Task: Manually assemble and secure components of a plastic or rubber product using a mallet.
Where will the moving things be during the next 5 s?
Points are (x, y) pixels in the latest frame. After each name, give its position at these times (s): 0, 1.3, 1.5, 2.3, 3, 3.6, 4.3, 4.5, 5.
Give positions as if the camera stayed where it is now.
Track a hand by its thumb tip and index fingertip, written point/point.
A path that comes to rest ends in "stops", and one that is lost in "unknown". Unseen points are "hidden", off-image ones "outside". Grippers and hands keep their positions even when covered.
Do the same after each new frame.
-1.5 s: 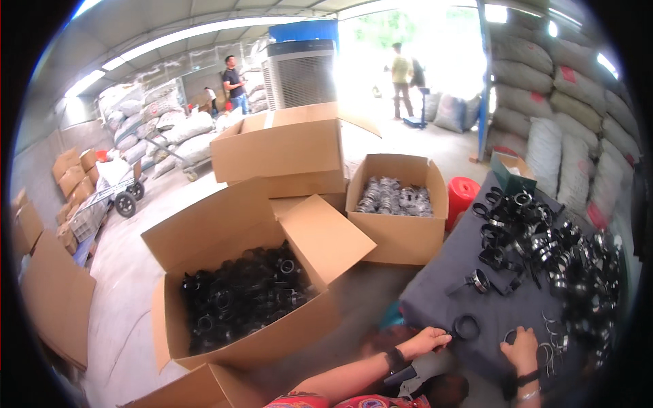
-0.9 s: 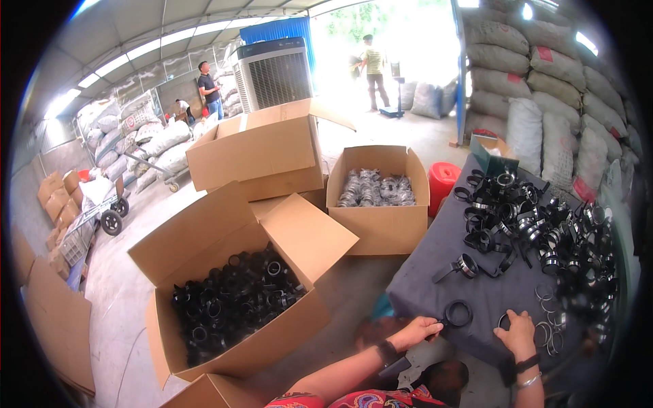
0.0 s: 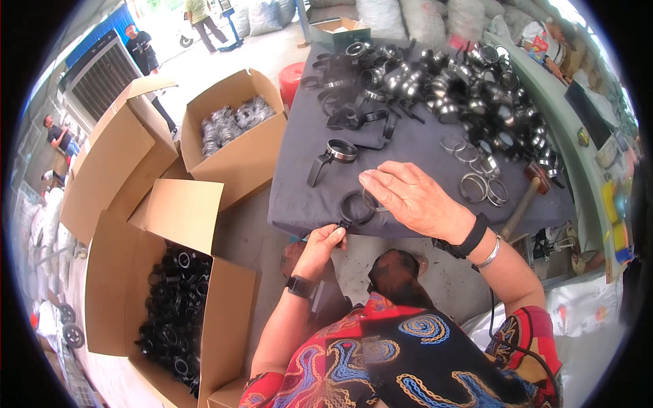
black plastic ring holder with handle: (357, 207) hidden hidden (362, 166) (369, 155) stops
silver metal ring: (375, 198) hidden hidden (364, 163) (373, 154) stops
black plastic ring holder with handle: (390, 124) (390, 124) (390, 124) (389, 120) (403, 224) (365, 211) stops
silver metal ring: hidden hidden hidden hidden hidden hidden (411, 179) (403, 181) (367, 209)
left hand: (344, 229)/(346, 242) (350, 230)/(354, 240) (345, 232)/(349, 242) (348, 178)/(336, 176) (381, 235)/(376, 217) (347, 236)/(350, 244) (345, 228)/(348, 237) stops
right hand: (389, 196)/(366, 174) (335, 212)/(331, 190) (331, 213)/(326, 190) (396, 132)/(394, 130) (399, 219)/(393, 213) (443, 154)/(443, 153) (411, 191)/(421, 168) (406, 192)/(403, 161) (385, 220)/(356, 194)

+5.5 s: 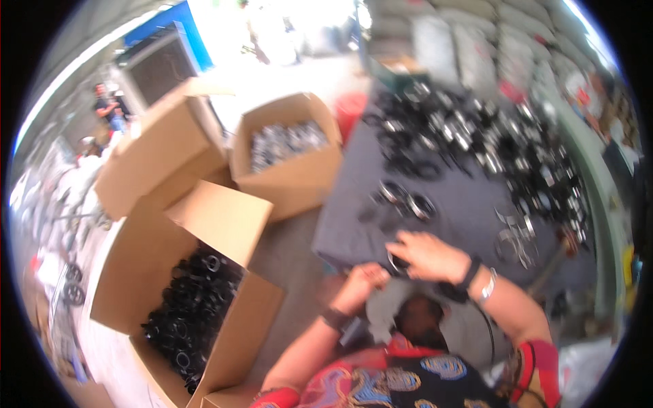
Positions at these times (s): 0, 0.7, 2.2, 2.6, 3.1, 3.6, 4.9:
black plastic ring holder with handle: (399, 261) hidden (429, 207) stops
silver metal ring: (399, 259) hidden hidden hidden hidden (430, 205) (430, 205)
black plastic ring holder with handle: hidden hidden hidden (416, 156) (439, 216) (425, 274) (401, 248)
left hand: (385, 274)/(385, 282) (390, 278)/(392, 285) (405, 232)/(396, 201) (404, 228)/(399, 199) (390, 231)/(367, 202) (401, 285)/(398, 297) (383, 266)/(384, 278)
right hand: (411, 269)/(391, 246) (381, 261)/(382, 238) (410, 168)/(418, 154) (419, 150)/(422, 150) (446, 209)/(438, 210) (443, 264)/(442, 255) (442, 234)/(457, 229)

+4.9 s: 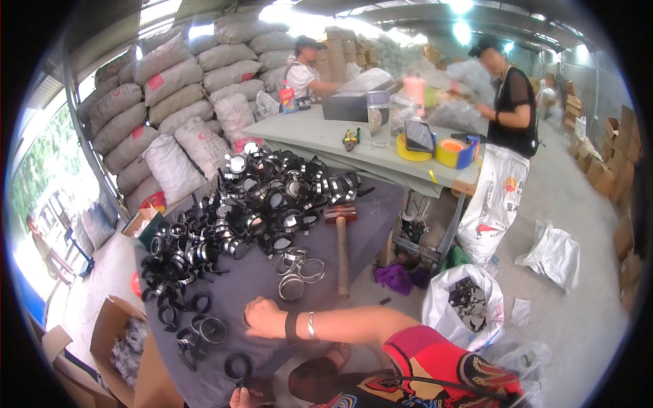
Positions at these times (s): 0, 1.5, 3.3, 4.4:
silver metal ring: (250, 315) (233, 334) hidden hidden
right hand: (250, 329)/(257, 314) (245, 328)/(213, 326) (232, 391)/(227, 379) unknown

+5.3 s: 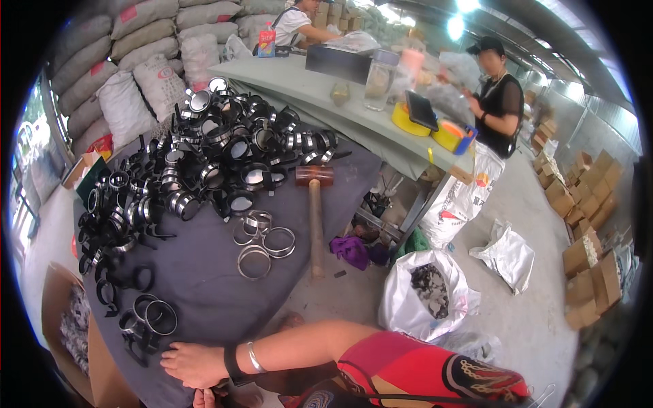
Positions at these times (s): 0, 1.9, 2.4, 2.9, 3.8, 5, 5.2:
right hand: (188, 388)/(171, 370) (183, 380)/(171, 366) (186, 378)/(179, 368) (186, 376)/(177, 365) (191, 387)/(182, 373) (152, 272)/(147, 273) (153, 272)/(151, 273)

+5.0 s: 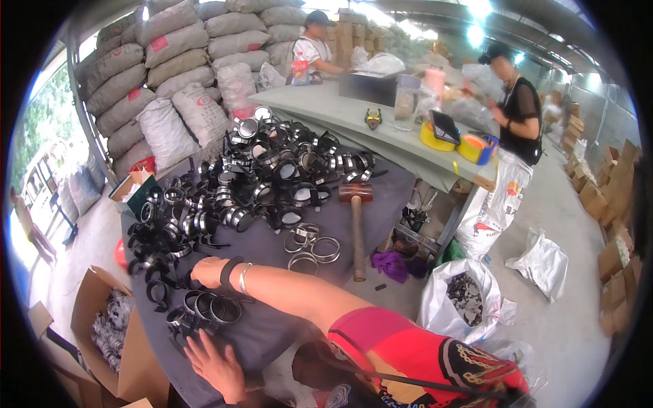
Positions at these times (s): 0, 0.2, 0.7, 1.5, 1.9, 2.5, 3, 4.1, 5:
black plastic ring holder with handle: (194, 279) (192, 282) (209, 304) (255, 353) (257, 351) (253, 354) (249, 360) (242, 366) (245, 367)
silver metal ring: hidden hidden hidden hidden hidden (293, 259) (260, 267) (267, 314) (244, 364)
left hand: (225, 350)/(198, 333) (226, 349)/(198, 333) (231, 347)/(205, 329) (242, 372)/(257, 380) (243, 370)/(251, 378) (243, 372)/(251, 379) (241, 382)/(257, 388) (249, 383)/(258, 388) (253, 382)/(260, 387)
right hand: (203, 281)/(198, 282) (203, 281)/(201, 282) (204, 265)/(200, 258) (304, 265)/(303, 258) (295, 256)/(294, 251) (293, 249)/(293, 247) (264, 265)/(261, 258) (282, 317)/(254, 301) (257, 354)/(226, 360)

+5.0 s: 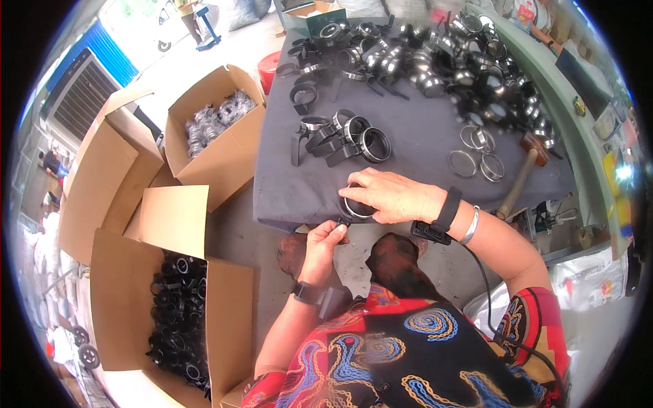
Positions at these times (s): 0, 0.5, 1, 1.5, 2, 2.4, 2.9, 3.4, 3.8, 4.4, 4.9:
black plastic ring holder with handle: (355, 207) (349, 205) (348, 202) (346, 197) (376, 124) (386, 120) stops
silver metal ring: (358, 203) (349, 202) (350, 199) (351, 195) (376, 123) (388, 120) stops
black plastic ring holder with handle: (303, 95) (303, 95) (303, 95) (303, 95) (296, 95) (260, 125) (269, 173) (266, 183) (264, 190) (351, 202) (351, 205)
silver metal ring: hidden hidden hidden hidden hidden (468, 137) (464, 136) (414, 174) (415, 174) (365, 200) (349, 203)
left hand: (343, 227)/(345, 236) (340, 229)/(343, 237) (342, 233)/(347, 235) (320, 199)/(326, 202) (295, 116)/(298, 111) (239, 114)/(240, 117) (248, 208)/(246, 211) (262, 214)/(270, 223) (261, 214)/(271, 218) (339, 224)/(343, 233) (340, 223)/(343, 232)
right hand: (375, 204)/(343, 188) (355, 212)/(346, 200) (322, 219)/(315, 192) (354, 208)/(343, 180) (376, 115)/(386, 118) (466, 135)/(469, 129) (464, 145)/(466, 141) (411, 190)/(426, 162) (412, 189)/(417, 155) (385, 206)/(352, 186) (362, 204)/(335, 199)

